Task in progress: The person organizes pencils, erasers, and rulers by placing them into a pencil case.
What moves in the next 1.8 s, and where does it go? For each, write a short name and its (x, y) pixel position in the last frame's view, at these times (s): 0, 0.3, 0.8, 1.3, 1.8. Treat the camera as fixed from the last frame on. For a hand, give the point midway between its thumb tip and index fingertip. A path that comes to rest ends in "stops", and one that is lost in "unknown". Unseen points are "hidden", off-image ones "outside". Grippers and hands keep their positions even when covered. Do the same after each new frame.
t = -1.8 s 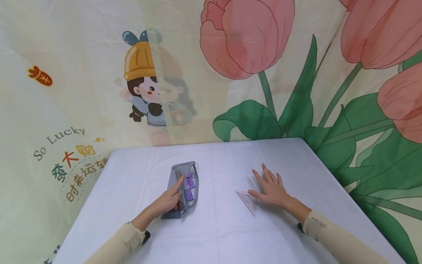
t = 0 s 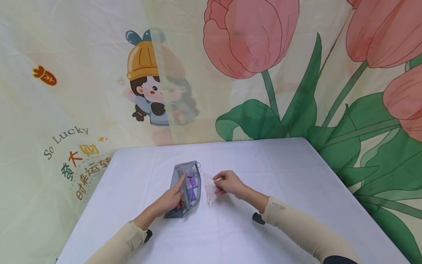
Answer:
clear pink triangle ruler: (210, 188) (201, 186) (193, 187) (191, 188) (189, 188)
right hand: (212, 183) (201, 181) (193, 184) (189, 187) (188, 187)

